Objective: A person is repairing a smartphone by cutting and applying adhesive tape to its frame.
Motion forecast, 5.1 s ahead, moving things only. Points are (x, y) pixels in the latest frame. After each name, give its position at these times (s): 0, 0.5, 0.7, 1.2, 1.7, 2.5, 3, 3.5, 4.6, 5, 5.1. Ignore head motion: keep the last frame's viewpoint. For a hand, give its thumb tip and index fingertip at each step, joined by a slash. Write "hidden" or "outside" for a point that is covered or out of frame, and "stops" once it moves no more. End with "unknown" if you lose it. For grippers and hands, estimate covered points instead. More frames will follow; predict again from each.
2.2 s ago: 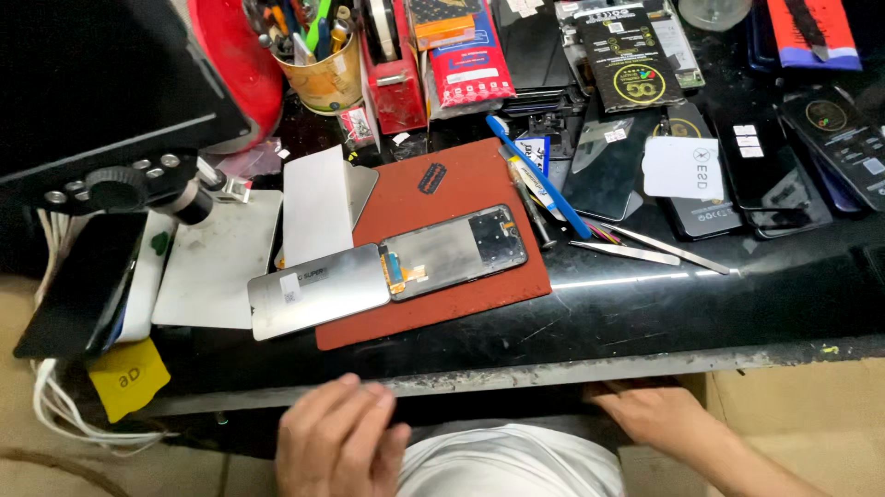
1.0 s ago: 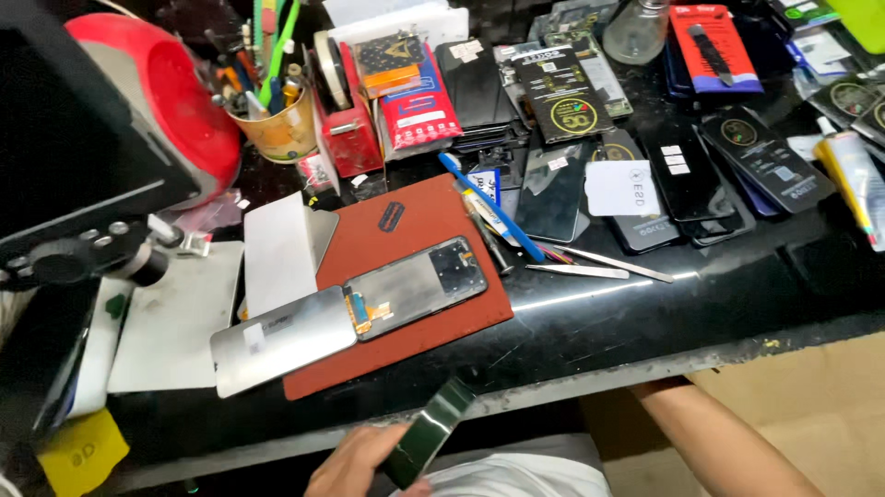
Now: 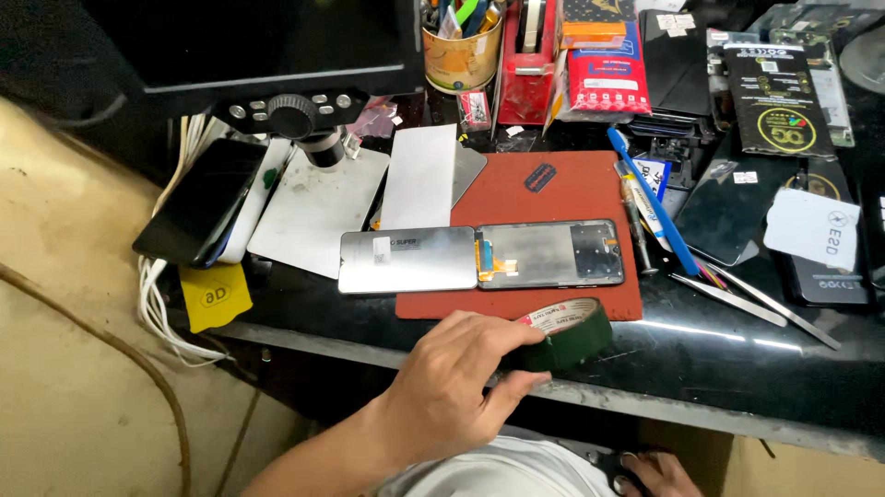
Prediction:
roll of green tape: (564, 333) (596, 352) (611, 369) (631, 367) (641, 331) (630, 322) (623, 314) (636, 327) (584, 384) (535, 421) (523, 408)
scissors with black and yellow handles: (615, 474) (748, 448) (831, 431) (711, 388) (743, 363) (732, 314) (724, 307) (763, 312) (703, 315) (667, 382) (633, 374)
left hand: (544, 373)/(534, 338) (567, 390)/(577, 371) (584, 408)/(591, 387) (592, 410)/(608, 376) (623, 370)/(621, 321) (654, 361)/(659, 304) (655, 362)/(664, 306) (659, 373)/(666, 307) (595, 332)/(596, 331) (541, 365)/(541, 376) (526, 352)/(524, 370)
right hand: (621, 490)/(619, 460) (697, 456)/(670, 442) (775, 418)/(735, 392) (676, 385)/(695, 349) (682, 354)/(729, 317) (694, 343)/(740, 299) (686, 342)/(727, 291) (698, 344)/(738, 288) (636, 343)/(662, 301) (590, 390)/(612, 346) (580, 401)/(588, 360)

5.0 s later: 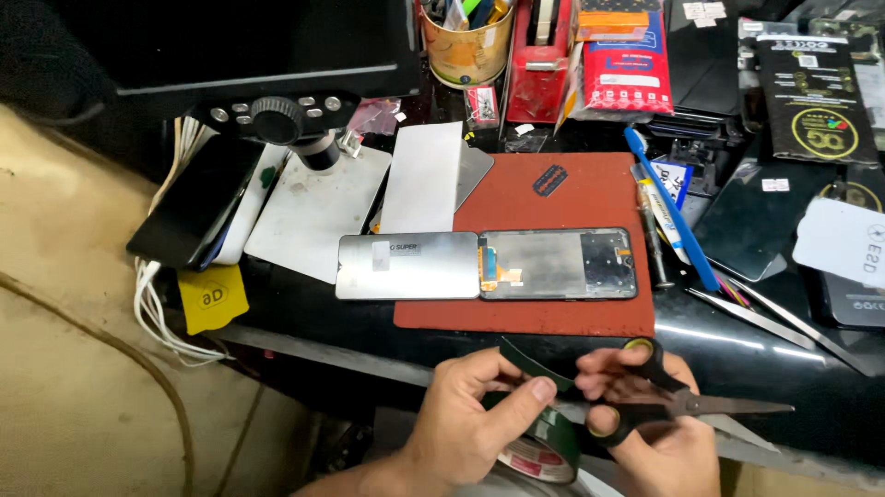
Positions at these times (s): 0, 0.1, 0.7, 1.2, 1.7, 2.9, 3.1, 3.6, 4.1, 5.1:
roll of green tape: (536, 442) (524, 427) (525, 421) (529, 426) (528, 424) (509, 425) (506, 425) (500, 423) (493, 422) (484, 413)
scissors with black and yellow handles: (680, 403) (644, 392) (580, 413) (583, 412) (580, 409) (573, 412) (574, 413) (576, 415) (578, 420) (572, 422)
left hand: (545, 382)/(544, 392) (529, 368)/(527, 386) (538, 341)/(543, 371) (542, 345)/(547, 376) (542, 347)/(545, 374) (528, 351)/(530, 382) (531, 353)/(533, 381) (531, 355)/(529, 384) (530, 359)/(525, 390) (515, 356)/(499, 389)
right hand: (597, 408)/(622, 360) (586, 418)/(596, 374) (562, 463)/(587, 456) (568, 458)/(593, 459) (572, 465)/(601, 461) (571, 465)/(593, 478) (574, 469)/(598, 481) (573, 467)/(605, 484) (586, 475)/(629, 487) (582, 478)/(636, 488)

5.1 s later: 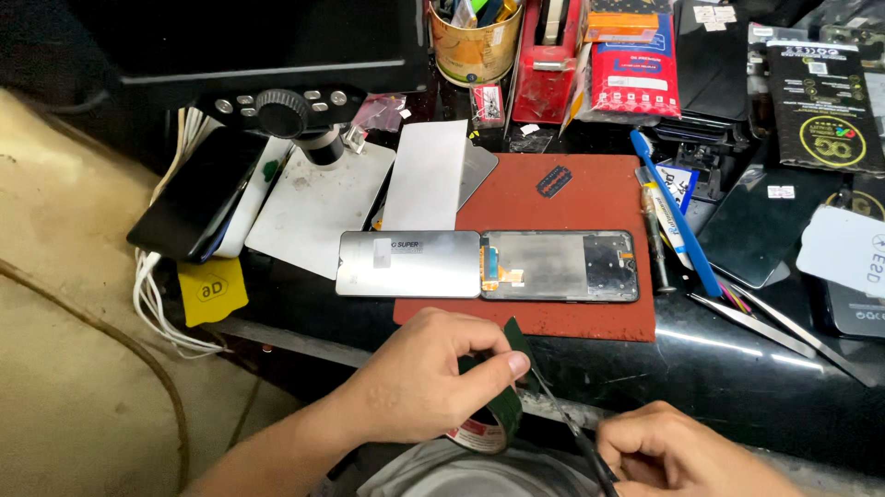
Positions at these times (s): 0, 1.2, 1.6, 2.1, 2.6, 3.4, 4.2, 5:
roll of green tape: (487, 414) (495, 396) (528, 408) (537, 414) (536, 419) (533, 422) (531, 421) (526, 421)
scissors with black and yellow handles: (574, 425) (595, 419) (589, 415) (585, 410) (584, 411) (589, 413) (595, 417) (597, 421)
left hand: (520, 357)/(502, 390) (527, 337)/(518, 369) (535, 335)/(549, 369) (540, 342)/(553, 375) (537, 344)/(552, 378) (535, 346)/(548, 382) (539, 346)/(550, 381) (547, 350)/(547, 385)
right hand: (583, 482)/(637, 493) (595, 486)/(629, 496) (593, 486)/(618, 489) (587, 467)/(625, 479) (595, 470)/(634, 481) (594, 469)/(645, 483) (611, 475)/(662, 484) (617, 477)/(669, 486)

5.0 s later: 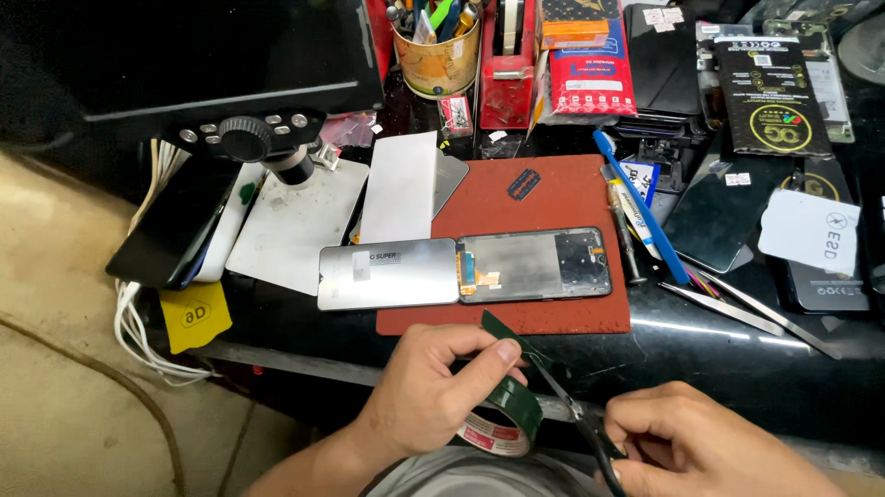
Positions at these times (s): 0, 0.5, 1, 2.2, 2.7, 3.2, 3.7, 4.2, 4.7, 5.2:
roll of green tape: (501, 414) (492, 413) (485, 410) (481, 407) (481, 408) (483, 408) (489, 405) (496, 400) (502, 397) (496, 377)
scissors with black and yellow handles: (578, 411) (579, 413) (583, 419) (584, 429) (582, 425) (589, 428) (591, 427) (591, 423) (593, 421) (591, 404)
left hand: (515, 345)/(520, 379) (515, 347)/(517, 382) (516, 352)/(509, 386) (513, 352)/(504, 382) (517, 354)/(504, 389) (525, 354)/(483, 388) (533, 355)/(494, 386) (535, 344)/(519, 382) (533, 339)/(526, 378) (519, 315)/(523, 352)
right hand: (600, 464)/(649, 468) (597, 470)/(659, 472) (602, 475)/(658, 481) (613, 489)/(655, 492) (604, 481)/(657, 487) (606, 484)/(663, 492) (606, 481)/(662, 491) (603, 479)/(648, 492) (603, 475)/(652, 484) (608, 464)/(629, 464)

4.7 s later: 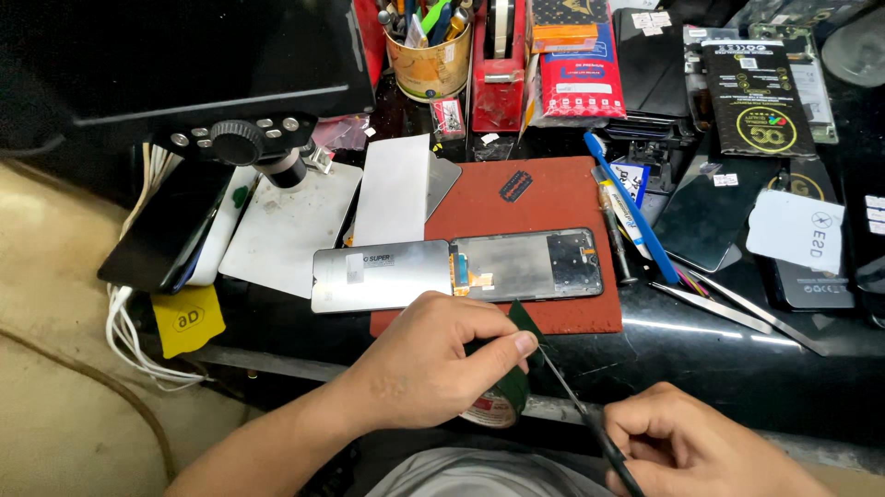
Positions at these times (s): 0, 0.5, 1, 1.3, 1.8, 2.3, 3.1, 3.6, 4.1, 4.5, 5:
roll of green tape: (496, 395) (492, 375) (528, 395) (532, 408) (547, 392) (563, 358) (635, 420) (660, 417) (631, 374) (636, 378) (689, 370)
scissors with black and yellow handles: (588, 418) (586, 402) (648, 322) (647, 361) (655, 351) (794, 316) (778, 314) (823, 342) (783, 360) (765, 359) (881, 287)
small strip of dark green tape: hidden hidden hidden hidden hidden hidden hidden hidden (707, 405) (705, 399) (753, 315)
left hand: (527, 338)/(520, 376) (513, 314)/(517, 351) (551, 334)/(550, 364) (555, 340)/(553, 372) (567, 338)/(551, 369) (602, 289)/(597, 304) (696, 349)/(678, 363) (681, 370)/(712, 343) (706, 355)/(724, 276) (709, 377)/(733, 302) (707, 330)/(700, 301)
right hand: (598, 472)/(646, 480) (603, 461)/(623, 461) (580, 355)/(626, 297) (596, 360)/(638, 306) (594, 360)/(647, 313) (678, 335)/(746, 279) (723, 353)/(786, 297) (772, 378)/(829, 311) (738, 406)/(755, 328) (742, 404)/(779, 332) (776, 341)/(792, 308)

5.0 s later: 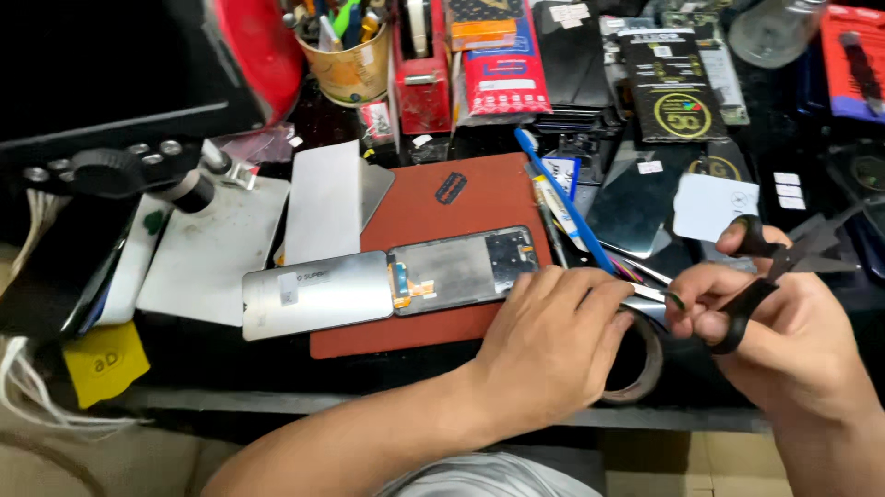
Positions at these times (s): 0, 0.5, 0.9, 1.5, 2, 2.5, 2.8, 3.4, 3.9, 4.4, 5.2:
roll of green tape: (625, 356) (611, 343) stops
scissors with black and yellow handles: (777, 265) (514, 244) (497, 187) (466, 176) stops
small strip of dark green tape: (673, 300) (433, 288) (351, 272) (376, 256) (389, 240) (388, 241) (387, 245) (385, 244) (384, 244) (388, 247) (386, 254)
left hand: (627, 322)/(620, 293) (423, 299)/(424, 299) (335, 292)/(356, 284) (355, 271)/(373, 266) (351, 268)/(350, 242) (392, 317)/(356, 230) (393, 317)/(360, 236) (394, 319)/(359, 245) (393, 319)/(356, 246) (394, 322)/(353, 249) (361, 265)/(357, 242)
right hand: (694, 323)/(708, 290) (515, 273)/(515, 227) (539, 198)/(535, 163) (392, 246)/(395, 258) (407, 236)/(413, 250) (404, 230)/(410, 244) (399, 234)/(407, 247) (403, 232)/(412, 249) (396, 233)/(406, 255) (399, 235)/(409, 256) (398, 249)/(404, 268)

